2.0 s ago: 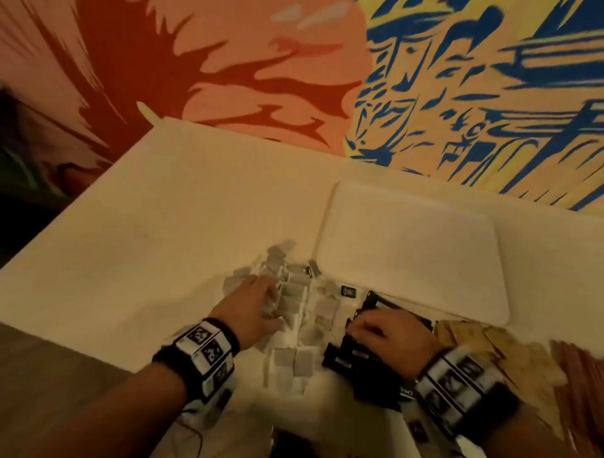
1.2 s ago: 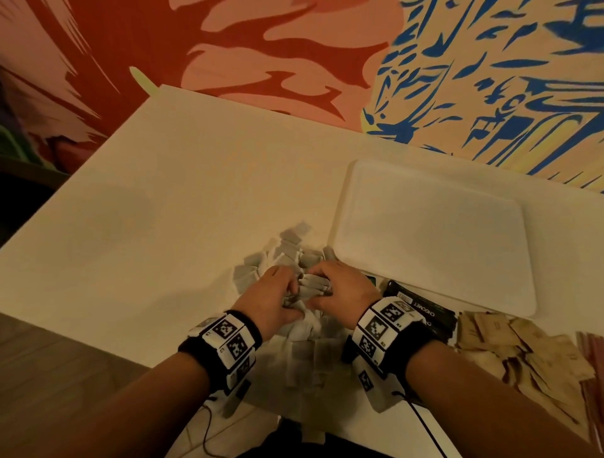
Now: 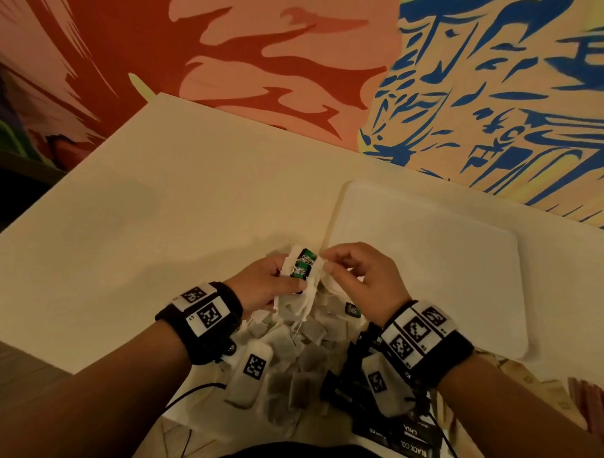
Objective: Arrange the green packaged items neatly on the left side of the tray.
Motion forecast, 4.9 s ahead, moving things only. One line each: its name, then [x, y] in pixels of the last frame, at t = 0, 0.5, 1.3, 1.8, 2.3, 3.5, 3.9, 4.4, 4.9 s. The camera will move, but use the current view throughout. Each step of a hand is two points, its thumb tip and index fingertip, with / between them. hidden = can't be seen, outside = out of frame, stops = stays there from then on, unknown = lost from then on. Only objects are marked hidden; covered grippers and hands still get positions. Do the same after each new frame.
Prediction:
first bunch of green-tagged tea bags: [300, 274] [313, 253] [312, 239] [330, 209] [338, 206] [344, 205] [345, 206] [345, 208] [332, 204]
green-tagged tea bag: hidden [327, 231] [355, 227] [366, 180] [367, 169] stops
left hand: [308, 285]/[312, 273] [327, 270]/[326, 256] [316, 248]/[323, 232] [331, 217]/[337, 198] [337, 212]/[344, 196] [345, 209]/[349, 194] [345, 209]/[347, 197] [347, 210]/[347, 195] [334, 207]/[337, 195]
right hand: [327, 264]/[322, 255] [327, 240]/[325, 241] [365, 228]/[357, 223] [374, 180]/[369, 178] [377, 169]/[375, 161] [393, 180]/[391, 177] [382, 176]/[379, 174] [362, 197]/[366, 197] [383, 186]/[378, 182]

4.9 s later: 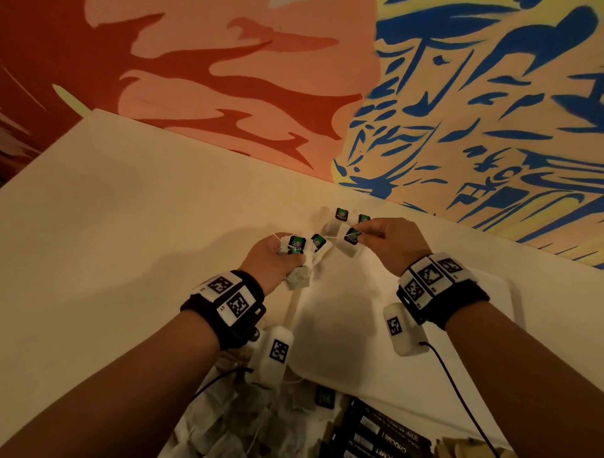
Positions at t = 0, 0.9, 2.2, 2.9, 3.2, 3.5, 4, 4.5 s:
first bunch of green-tagged tea bags: [301, 255] [302, 253] [306, 258] [315, 263] [311, 264] [305, 260] [292, 250] [293, 254]
green-tagged tea bag: [349, 240] [339, 226] [342, 218] stops
green-tagged tea bag: hidden hidden [364, 237] [365, 220] stops
green-tagged tea bag: hidden hidden hidden [327, 256] [334, 255] [339, 244] [333, 242] [334, 232]
left hand: [303, 258]/[306, 244] [304, 257]/[306, 241] [319, 259]/[316, 250] [334, 264]/[331, 260] [334, 277]/[333, 257] [320, 271]/[317, 252] [303, 254]/[301, 240] [306, 259]/[301, 243]
right hand: [361, 233]/[355, 225] [349, 219]/[344, 212] [373, 229]/[367, 223] [328, 245]/[324, 243] [338, 241]/[329, 232] [348, 236]/[341, 229] [340, 238]/[338, 230] [341, 227]/[337, 219]

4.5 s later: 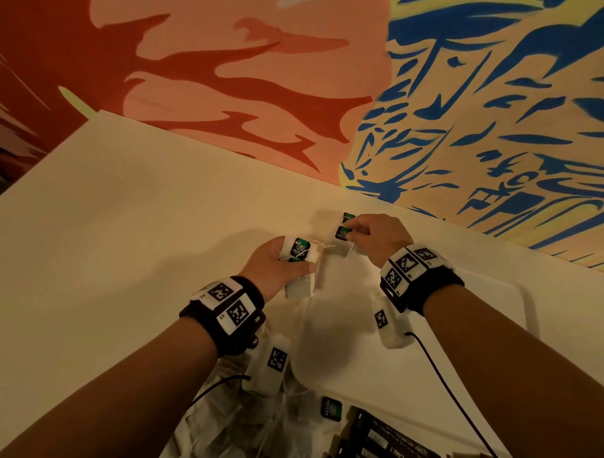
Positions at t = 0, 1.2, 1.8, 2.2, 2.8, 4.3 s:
first bunch of green-tagged tea bags: [299, 260] [313, 256] [323, 264] [319, 260] [322, 262] [306, 250]
green-tagged tea bag: hidden [362, 246] [371, 230] stops
green-tagged tea bag: hidden hidden [349, 263] [365, 249] [367, 243] hidden
left hand: [312, 266]/[307, 249] [330, 255]/[329, 250] [336, 273]/[337, 265] [330, 269]/[332, 259] [328, 268]/[330, 254] [302, 252]/[307, 244]
right hand: [348, 232]/[344, 223] [372, 247]/[370, 245] [359, 255]/[354, 250] [374, 241]/[370, 239] [367, 229]/[368, 223] [348, 235]/[344, 229]

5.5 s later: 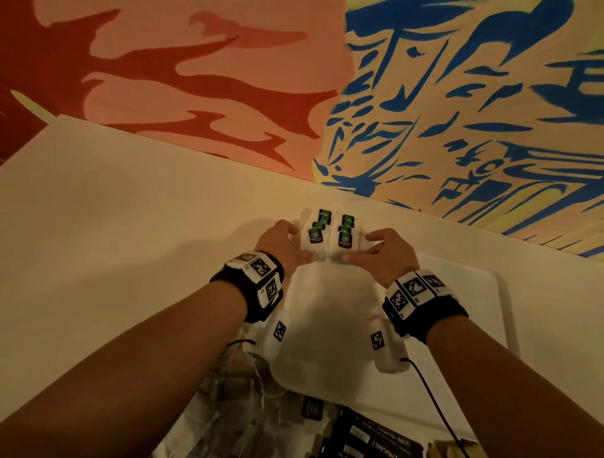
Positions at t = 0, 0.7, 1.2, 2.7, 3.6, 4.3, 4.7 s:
second bunch of green-tagged tea bags: hidden hidden [241, 384] [233, 407] [274, 419] [279, 310] [284, 290]
green-tagged tea bag: hidden hidden hidden [277, 456] [302, 431] [306, 279] [310, 245]
left hand: [320, 253]/[298, 231] [315, 245]/[304, 218] [253, 333]/[258, 313] [217, 389]/[248, 365] [298, 391]/[297, 382] [270, 291]/[285, 276] [282, 274]/[282, 247]
right hand: [339, 252]/[367, 237] [337, 256]/[343, 249] [288, 360]/[285, 345] [295, 402]/[278, 397] [314, 376]/[302, 376] [318, 264]/[313, 262] [322, 233]/[317, 228]

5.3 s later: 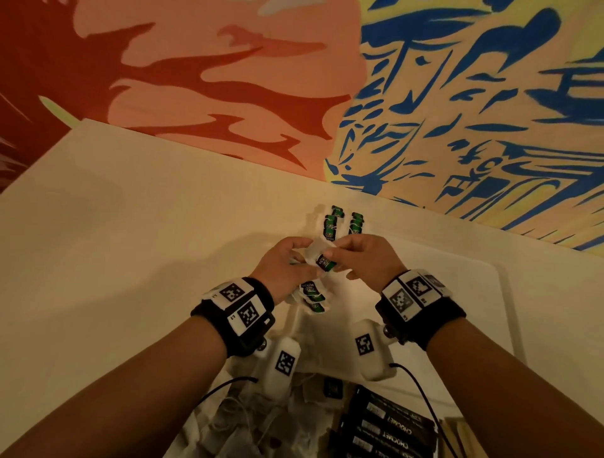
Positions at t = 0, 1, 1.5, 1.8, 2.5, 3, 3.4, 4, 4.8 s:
second bunch of green-tagged tea bags: [311, 295] [307, 292] [311, 296] [313, 292] [317, 283] [313, 294] [314, 268] [295, 246] [288, 248]
green-tagged tea bag: [322, 257] [346, 243] [357, 239] stops
green-tagged tea bag: hidden hidden hidden hidden hidden hidden hidden [341, 277] [319, 244]
left hand: [323, 269]/[314, 244] [306, 266]/[308, 253] [313, 271]/[315, 257] [312, 265]/[316, 255] [325, 273]/[327, 259] [331, 299]/[342, 285] [327, 275]/[330, 266] [303, 250]/[305, 247] [292, 255]/[296, 251]
right hand: [324, 249]/[328, 250] [356, 233]/[336, 212] [355, 265]/[369, 252] [351, 260]/[367, 249] [335, 276]/[324, 270] [346, 278]/[322, 271] [333, 263]/[335, 235] [347, 266]/[340, 263] [332, 235]/[327, 228]

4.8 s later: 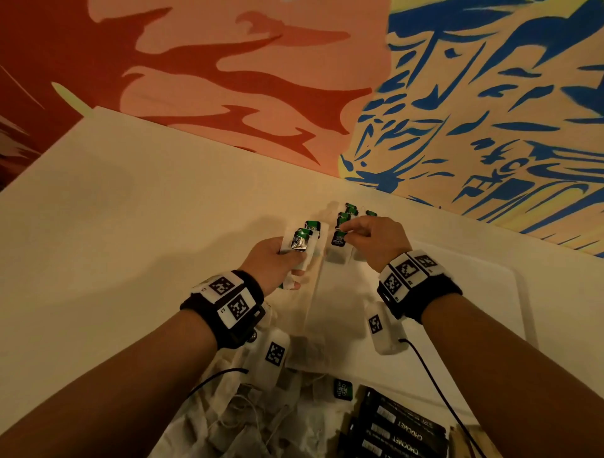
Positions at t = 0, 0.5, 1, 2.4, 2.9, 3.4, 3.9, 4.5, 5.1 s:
second bunch of green-tagged tea bags: [301, 246] [318, 257] [311, 250] [294, 249] [300, 254] [308, 288] [306, 276] [330, 264] [354, 276]
green-tagged tea bag: hidden [346, 247] [361, 259] [370, 233] hidden hidden hidden hidden hidden
green-tagged tea bag: hidden hidden hidden [340, 265] [340, 252] [348, 249] stops
green-tagged tea bag: hidden hidden hidden hidden hidden [339, 256] [362, 255] hidden hidden
left hand: [304, 252]/[309, 249] [321, 264]/[327, 255] [315, 255]/[317, 254] [295, 243]/[303, 246] [299, 253]/[304, 249] [332, 262]/[335, 258] [298, 265]/[320, 244] [322, 257]/[334, 241] [351, 283]/[358, 273]
right hand: [346, 233]/[340, 226] [352, 240]/[345, 233] [369, 251]/[363, 247] [343, 255]/[339, 249] [345, 242]/[342, 234] [346, 259]/[348, 262] [368, 253]/[374, 252] [334, 277]/[331, 268] [348, 266]/[341, 267]

